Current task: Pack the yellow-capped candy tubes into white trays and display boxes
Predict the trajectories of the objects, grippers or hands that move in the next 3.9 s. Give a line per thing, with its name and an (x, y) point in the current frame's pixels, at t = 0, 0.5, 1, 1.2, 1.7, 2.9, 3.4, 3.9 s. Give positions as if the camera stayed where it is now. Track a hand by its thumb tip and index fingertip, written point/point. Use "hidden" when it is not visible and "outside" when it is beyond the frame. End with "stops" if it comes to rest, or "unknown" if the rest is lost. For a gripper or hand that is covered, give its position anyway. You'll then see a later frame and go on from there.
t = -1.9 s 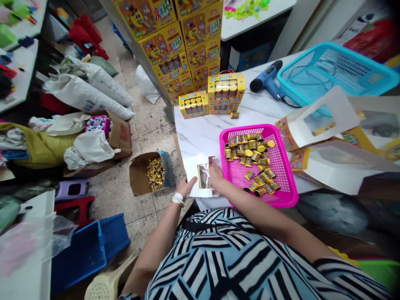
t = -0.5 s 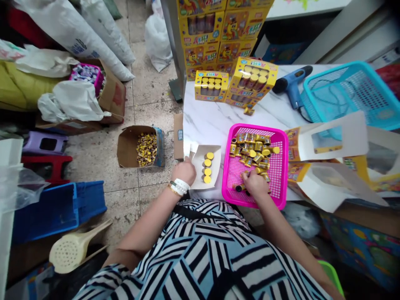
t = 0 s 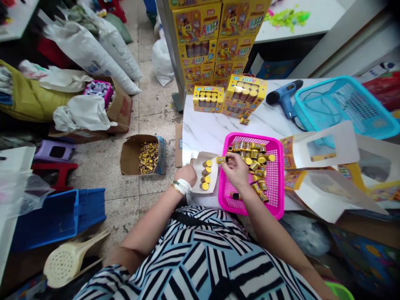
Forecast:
windowed display box with white interior: (204, 172) (201, 174) (202, 156) (205, 154) (203, 156) (201, 164) stops
yellow-capped candy tube: (221, 160) (216, 172) (224, 161) (216, 159) hidden hidden (203, 153) (203, 153)
left hand: (191, 171)/(190, 171) (189, 174)/(188, 174) (187, 160)/(182, 147) (190, 156)/(186, 146) (191, 159)/(186, 148) (191, 162)/(190, 157) (195, 160)/(190, 156) (190, 163)/(188, 156)
right hand: (224, 163)/(227, 156) (213, 164)/(211, 160) (223, 162)/(219, 159) (211, 157)/(208, 155) (206, 158)/(208, 146) (207, 154)/(206, 151) (242, 194)/(243, 192) (241, 176)/(238, 169)

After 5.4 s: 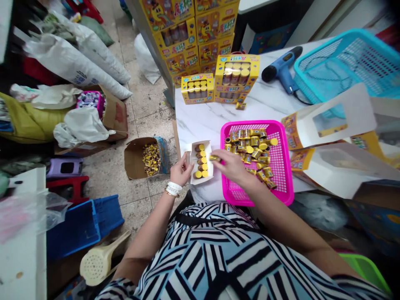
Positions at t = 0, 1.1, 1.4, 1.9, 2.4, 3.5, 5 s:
yellow-capped candy tube: (214, 157) (198, 167) stops
yellow-capped candy tube: hidden (215, 153) (195, 156) stops
yellow-capped candy tube: hidden hidden hidden hidden (238, 172) (195, 150) (195, 150)
right hand: (214, 161)/(211, 156) (216, 155)/(214, 146) (196, 159)/(192, 152) (194, 166)/(199, 165) (236, 168)/(236, 165) (226, 145)/(230, 143) (233, 150)/(232, 147)

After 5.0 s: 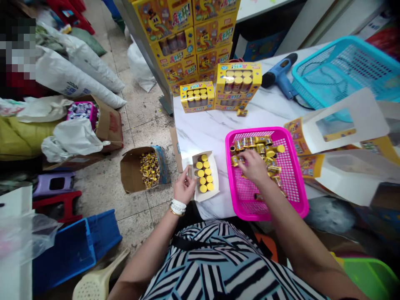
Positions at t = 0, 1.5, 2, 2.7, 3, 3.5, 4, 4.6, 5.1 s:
yellow-capped candy tube: (236, 160) (230, 160) (198, 167) (199, 154) stops
yellow-capped candy tube: hidden hidden (244, 177) (244, 178) (249, 174) (197, 183) stops
yellow-capped candy tube: hidden hidden hidden hidden hidden hidden (220, 158) (202, 176) hidden
left hand: (196, 178)/(189, 167) (200, 176)/(185, 162) (195, 181)/(184, 164) (194, 171)/(189, 159) stops
right hand: (240, 160)/(238, 157) (229, 165)/(230, 152) (200, 164)/(197, 159) (243, 176)/(249, 175) (244, 174)/(245, 168) (203, 179)/(200, 179) (224, 163)/(220, 156) (202, 173)/(201, 172) (194, 166)/(193, 163)

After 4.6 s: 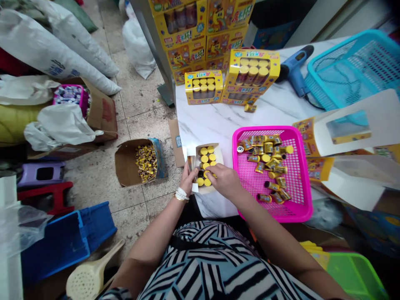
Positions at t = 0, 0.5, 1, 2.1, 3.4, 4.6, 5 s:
right hand: (206, 172)/(204, 170) (197, 164)/(195, 160) (197, 168)/(198, 170) (197, 170)/(200, 171) (197, 167)/(194, 160) (239, 149)/(234, 144) (238, 155)/(233, 149)

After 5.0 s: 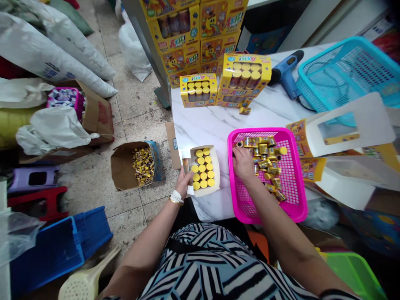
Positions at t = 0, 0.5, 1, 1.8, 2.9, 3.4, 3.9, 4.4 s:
yellow-capped candy tube: (236, 152) (203, 161) (193, 161) stops
yellow-capped candy tube: hidden hidden hidden (242, 189) (193, 153) stops
yellow-capped candy tube: hidden hidden hidden (249, 173) (249, 173) (243, 171) (215, 177) (213, 177)
right hand: (234, 157)/(230, 151) (204, 166)/(203, 147) (214, 158)/(212, 153) (245, 188)/(244, 187) (214, 161)/(209, 157) (242, 175)/(242, 164) (209, 178)/(210, 170) (239, 153)/(241, 150)

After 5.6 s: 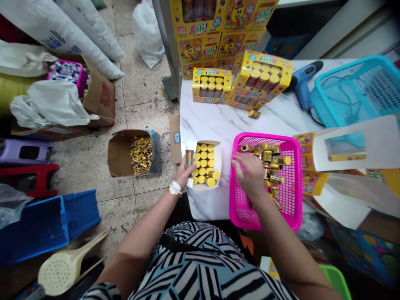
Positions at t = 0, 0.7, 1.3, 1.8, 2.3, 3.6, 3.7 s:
yellow-capped candy tube: (244, 148) (245, 151) (217, 166) stops
yellow-capped candy tube: hidden hidden (241, 150) (236, 148) (216, 160) stops
right hand: (234, 162)/(233, 157) (240, 157)/(239, 147) (231, 152)/(235, 147) (234, 150)/(232, 140) (228, 153)/(225, 149) (254, 149)/(258, 148) (250, 149)/(253, 145)

